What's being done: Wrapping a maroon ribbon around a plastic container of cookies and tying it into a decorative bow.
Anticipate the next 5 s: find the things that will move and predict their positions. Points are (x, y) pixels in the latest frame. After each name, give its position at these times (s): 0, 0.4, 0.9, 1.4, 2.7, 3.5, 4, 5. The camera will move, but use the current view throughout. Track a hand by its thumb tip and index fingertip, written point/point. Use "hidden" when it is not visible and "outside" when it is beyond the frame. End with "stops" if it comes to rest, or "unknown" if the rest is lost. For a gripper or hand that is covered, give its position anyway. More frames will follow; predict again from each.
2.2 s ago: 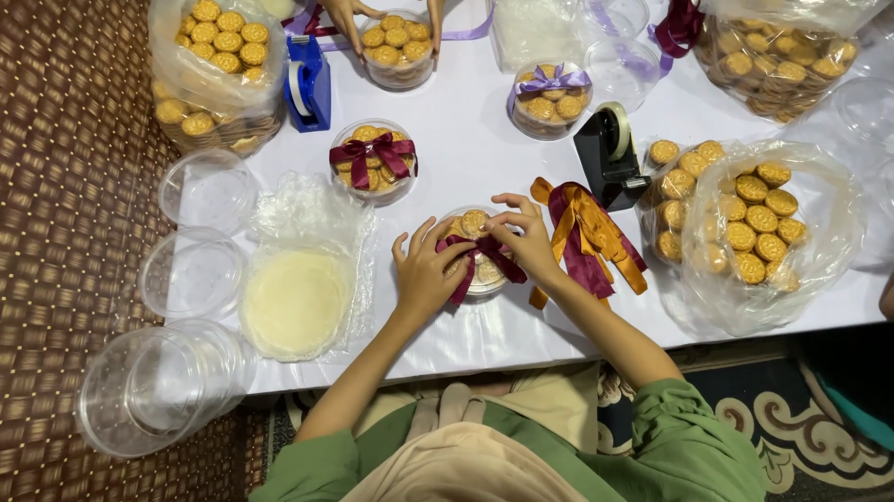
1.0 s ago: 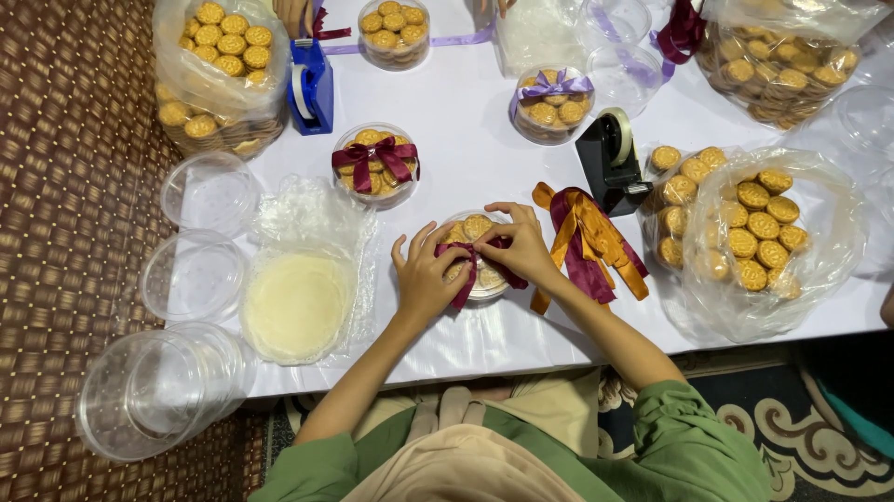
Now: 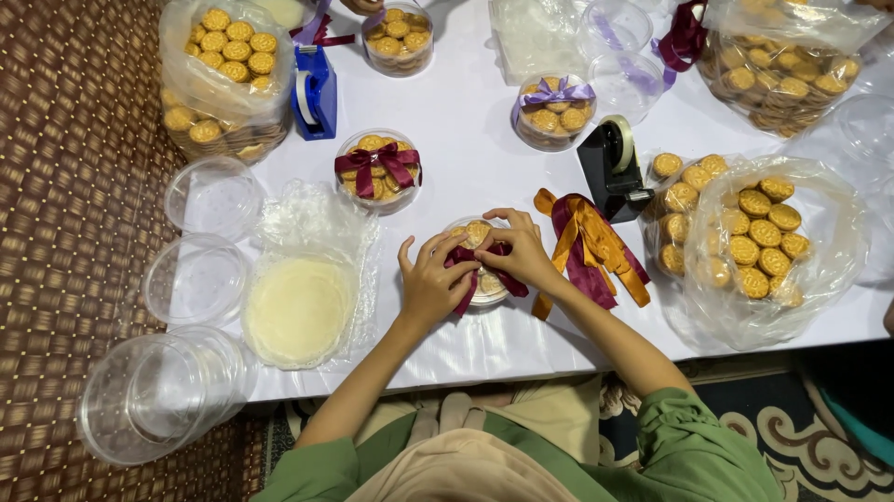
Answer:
left hand: (470, 269)/(474, 268) (468, 270)/(474, 268) (468, 270)/(475, 267) (469, 271)/(477, 269) (480, 273)/(476, 267) (456, 257)/(460, 240) (462, 252)/(443, 264) (458, 258)/(447, 261)
right hand: (476, 259)/(481, 251) (475, 259)/(479, 252) (477, 255)/(487, 209) (476, 244)/(480, 219) (487, 231)/(486, 210) (498, 231)/(494, 221) (476, 261)/(479, 251) (493, 245)/(502, 243)

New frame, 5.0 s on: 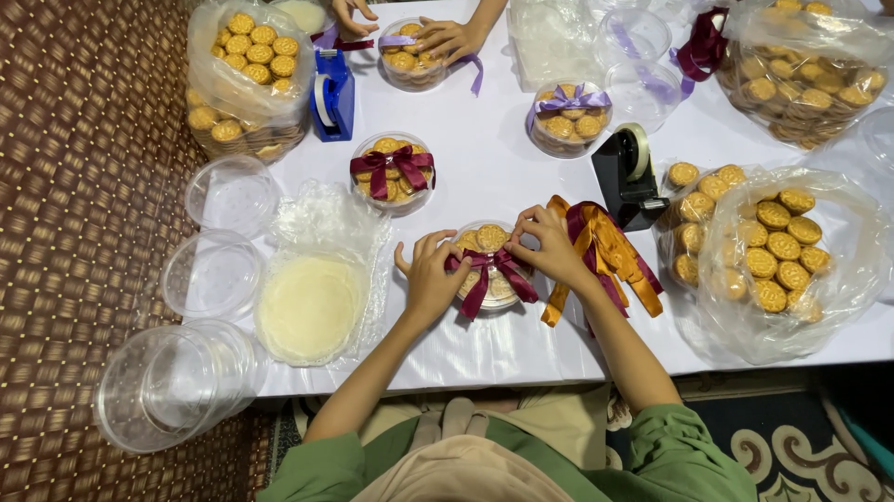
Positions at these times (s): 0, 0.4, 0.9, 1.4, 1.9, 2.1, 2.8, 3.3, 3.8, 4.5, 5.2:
round clear cookie container: (487, 265) (487, 265) (489, 266) (487, 266) (486, 265) (487, 266) (488, 267) (479, 225) (402, 144) (385, 143) (382, 147)
maroon ribbon bow: (489, 259) (489, 260) (490, 259) (489, 259) (488, 258) (489, 259) (488, 261) (480, 217) (402, 134) (382, 135) (379, 138)
left hand: (469, 260)/(458, 263) (478, 276)/(467, 244) (492, 302)/(487, 246) (500, 322)/(480, 249) (450, 272)/(440, 246) (453, 270)/(440, 244) (454, 266)/(443, 241) (457, 231)/(433, 195) (371, 135)/(355, 113) (345, 133)/(338, 118) (324, 201)/(334, 224)
right hand: (505, 249)/(514, 247) (510, 260)/(512, 244) (504, 294)/(497, 241) (493, 315)/(494, 246) (523, 252)/(524, 224) (526, 257)/(529, 230) (533, 253)/(523, 229) (527, 213)/(521, 187) (448, 127)/(442, 104) (425, 124)/(418, 106) (476, 194)/(475, 167)

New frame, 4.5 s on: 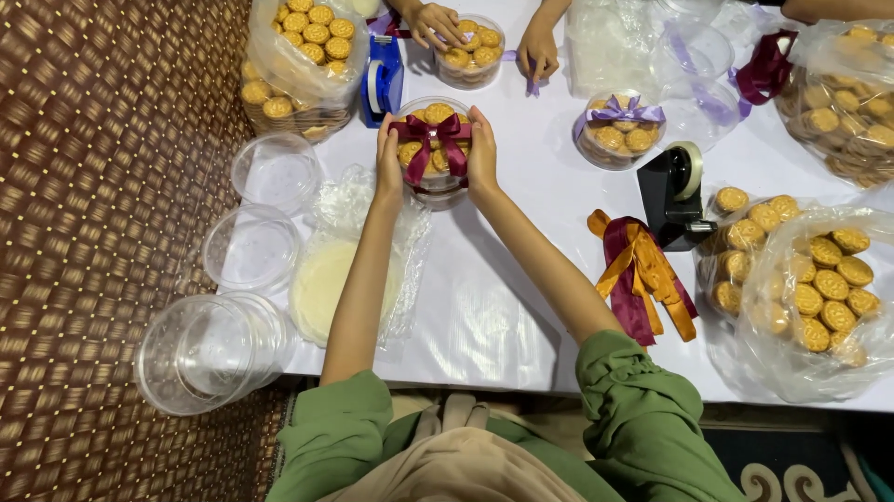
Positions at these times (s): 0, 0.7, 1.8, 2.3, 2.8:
left hand: (397, 127)/(390, 111) (371, 194)/(377, 217) (401, 276)/(395, 260) (370, 267)/(375, 248) (347, 232)/(343, 225)
right hand: (476, 126)/(470, 107) (515, 201)/(517, 173) (519, 203)/(522, 175) stops

